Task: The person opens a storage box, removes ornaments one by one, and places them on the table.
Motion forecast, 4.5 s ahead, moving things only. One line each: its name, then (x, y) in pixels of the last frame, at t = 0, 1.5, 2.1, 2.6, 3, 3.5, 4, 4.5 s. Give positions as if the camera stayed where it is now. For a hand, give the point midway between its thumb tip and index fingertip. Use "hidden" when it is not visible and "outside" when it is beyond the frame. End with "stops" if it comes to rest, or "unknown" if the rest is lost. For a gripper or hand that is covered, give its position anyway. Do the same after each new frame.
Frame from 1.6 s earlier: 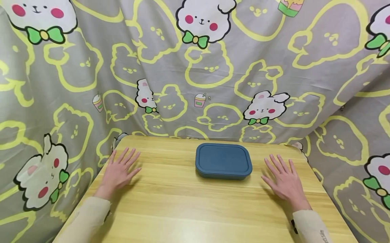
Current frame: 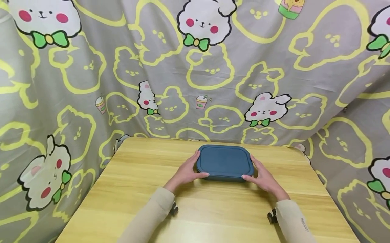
blue box lid: (225, 161) (226, 159) (227, 157) (227, 161) (227, 166) (228, 174) (229, 183) (228, 192)
left hand: (204, 163) (205, 162) (204, 161) (201, 160) (199, 163) (198, 169) (198, 177) (197, 184)
right hand: (248, 166) (249, 165) (252, 164) (255, 165) (258, 165) (260, 170) (259, 180) (259, 188)

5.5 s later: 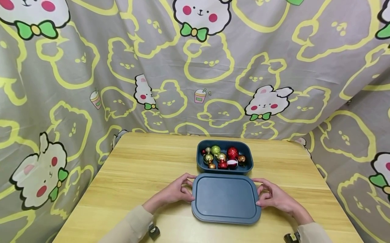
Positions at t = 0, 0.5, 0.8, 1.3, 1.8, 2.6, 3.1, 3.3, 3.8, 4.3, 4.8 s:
left hand: (196, 190) (196, 189) (196, 190) (196, 191) (196, 192) (196, 192) (196, 192) (196, 192) (196, 191) (195, 167) (206, 156)
right hand: (256, 193) (255, 193) (254, 193) (253, 193) (254, 194) (254, 194) (254, 195) (254, 195) (254, 194) (259, 171) (255, 151)

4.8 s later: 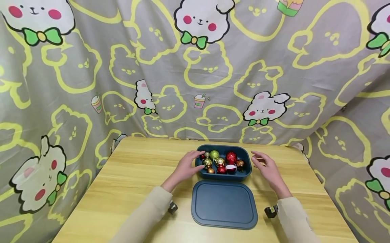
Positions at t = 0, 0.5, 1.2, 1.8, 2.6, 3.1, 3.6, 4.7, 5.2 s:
shiny gold ball ornament: (207, 163) (207, 163) (207, 163) (207, 163) (210, 164) (210, 165) (211, 165) (208, 155) (202, 152)
left hand: (205, 159) (209, 161) (211, 162) (212, 165) (212, 167) (212, 167) (212, 167) (210, 156) (202, 153)
right hand: (253, 155) (249, 150) (245, 151) stops

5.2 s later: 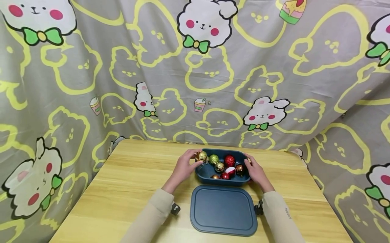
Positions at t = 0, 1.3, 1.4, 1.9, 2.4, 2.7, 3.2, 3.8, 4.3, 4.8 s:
shiny gold ball ornament: (202, 157) (188, 157) (188, 157) (189, 160) stops
left hand: (202, 157) (188, 158) (188, 158) (189, 161) (190, 163) (190, 163) (190, 163) (189, 163) (188, 163) (188, 158)

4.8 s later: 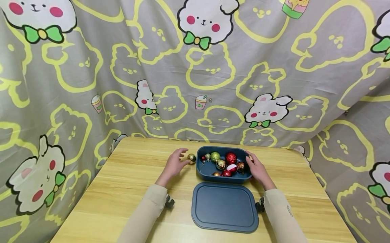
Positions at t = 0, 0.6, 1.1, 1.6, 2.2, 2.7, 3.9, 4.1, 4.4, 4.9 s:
shiny gold ball ornament: (221, 165) (221, 165) (221, 165) (221, 165) (221, 166) (221, 166) (220, 157) (218, 155) (210, 154) (199, 150)
left hand: (189, 156) (205, 154) (217, 158) (223, 161) (225, 166) (224, 168) (223, 158) (220, 156) (212, 154) (200, 150)

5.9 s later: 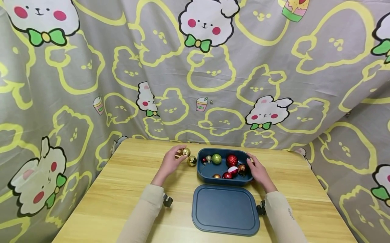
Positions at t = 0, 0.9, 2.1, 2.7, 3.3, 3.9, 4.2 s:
shiny gold ball ornament: (185, 153) (181, 158) (181, 159) (180, 159) (183, 156) (183, 151) (183, 152)
left hand: (186, 152) (182, 157) (182, 158) (181, 159) (180, 158) (181, 155) (187, 153)

